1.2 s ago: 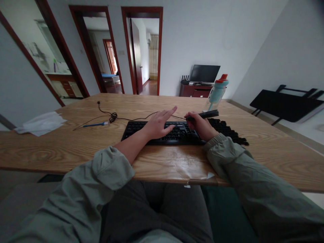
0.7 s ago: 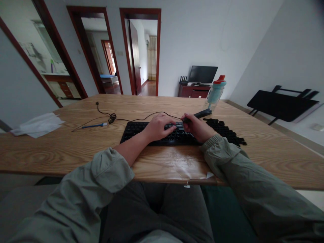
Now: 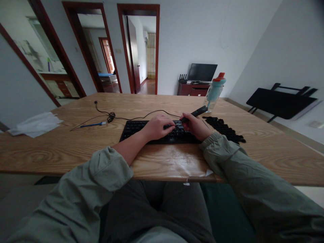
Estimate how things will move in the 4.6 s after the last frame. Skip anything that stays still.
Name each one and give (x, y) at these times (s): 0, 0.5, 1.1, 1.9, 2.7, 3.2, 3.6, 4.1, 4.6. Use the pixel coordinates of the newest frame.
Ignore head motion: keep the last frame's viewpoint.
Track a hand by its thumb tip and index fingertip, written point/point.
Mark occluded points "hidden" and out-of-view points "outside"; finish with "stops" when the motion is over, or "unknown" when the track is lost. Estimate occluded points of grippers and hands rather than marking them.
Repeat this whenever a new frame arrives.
black cylindrical handheld tool: (195, 113) (194, 114) (195, 114) (199, 111) (202, 113) (156, 114) (152, 115) stops
left hand: (174, 128)/(176, 128) (173, 129)/(175, 128) (174, 127)/(175, 127) (173, 127)/(179, 121) (143, 112)/(143, 110) (135, 120)/(135, 121) (135, 120)/(136, 122) (135, 123)/(135, 121) (137, 127)/(137, 123)
right hand: (183, 112)/(181, 120) (183, 112)/(181, 120) (183, 113)/(181, 120) (187, 110)/(186, 117) (184, 120)/(187, 118) (141, 116)/(144, 120) (140, 117)/(144, 122) (141, 117)/(144, 122) (140, 117)/(143, 124)

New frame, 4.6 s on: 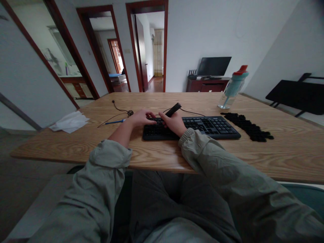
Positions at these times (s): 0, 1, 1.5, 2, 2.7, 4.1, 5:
black cylindrical handheld tool: (171, 112) (169, 114) (169, 114) (164, 124) (163, 117) (161, 111) (159, 109)
right hand: (159, 113)/(162, 121) (159, 114)/(163, 122) (157, 116)/(163, 123) (157, 126)/(162, 127) (156, 120)/(160, 122) (153, 110)/(154, 115) (151, 108)/(155, 116)

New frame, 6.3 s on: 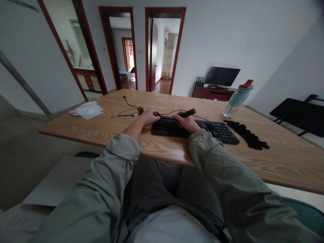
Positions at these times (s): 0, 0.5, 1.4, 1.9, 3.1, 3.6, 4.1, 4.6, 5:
black cylindrical handheld tool: (184, 115) (177, 119) (176, 119) (171, 126) (170, 118) (171, 111) (171, 111) (170, 111) (173, 112)
left hand: (159, 118)/(161, 117) (162, 122)/(163, 120) stops
right hand: (172, 114)/(175, 117) (169, 122)/(169, 119) (169, 121)/(167, 118) (166, 127)/(165, 124) (164, 118)/(166, 120) (166, 114)/(167, 118) (164, 114)/(167, 118) (161, 118)/(165, 120) (163, 117)/(167, 121)

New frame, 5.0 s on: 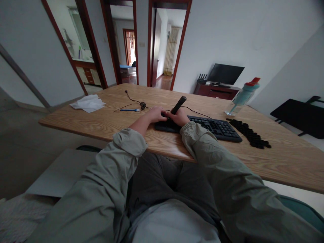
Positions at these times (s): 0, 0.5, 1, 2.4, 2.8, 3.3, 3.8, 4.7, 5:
black cylindrical handheld tool: (176, 108) (173, 107) (179, 107) (186, 112) stops
left hand: (165, 119)/(167, 117) (164, 119)/(166, 118) (165, 118)/(168, 115) (163, 113)/(164, 111) (159, 113)/(162, 111) (159, 113)/(162, 112) (160, 113)/(162, 112) (163, 114)/(164, 111) (170, 119)/(173, 102)
right hand: (166, 113)/(170, 117) (165, 114)/(167, 118) (168, 110)/(170, 115) (176, 109)/(176, 113) (178, 109)/(178, 115) (178, 109)/(178, 114) (179, 108)/(177, 113) (178, 106)/(175, 111) (178, 106)/(176, 110)

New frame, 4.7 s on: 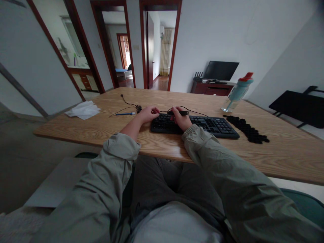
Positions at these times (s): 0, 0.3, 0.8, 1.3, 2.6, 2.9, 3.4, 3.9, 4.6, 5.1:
black cylindrical handheld tool: (180, 113) (180, 112) (181, 112) (182, 112) (181, 112) (179, 113) (170, 122) (161, 123) (172, 113) (171, 111)
left hand: (159, 116)/(159, 113) (166, 120)/(167, 102) (164, 119)/(166, 106) (164, 118)/(163, 118) (162, 120)/(163, 120) (161, 120)/(163, 120) (160, 120)/(160, 118) (157, 117)/(160, 116) (160, 120)/(164, 119) (160, 120)/(163, 118)
right hand: (172, 107)/(171, 112) (173, 106)/(171, 111) (174, 106)/(171, 111) (175, 105)/(172, 110) (174, 106)/(171, 113) (170, 108)/(169, 114) (165, 122)/(166, 120) (160, 125)/(162, 123) (164, 115)/(166, 117) (162, 114)/(167, 118)

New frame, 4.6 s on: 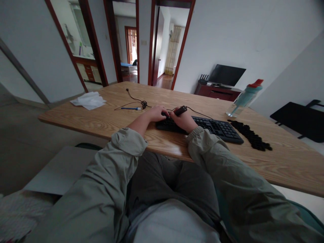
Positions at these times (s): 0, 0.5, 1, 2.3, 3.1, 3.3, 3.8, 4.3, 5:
black cylindrical handheld tool: (178, 112) (177, 109) hidden (177, 104) (179, 104) (178, 105) (179, 113) (173, 117) (171, 125)

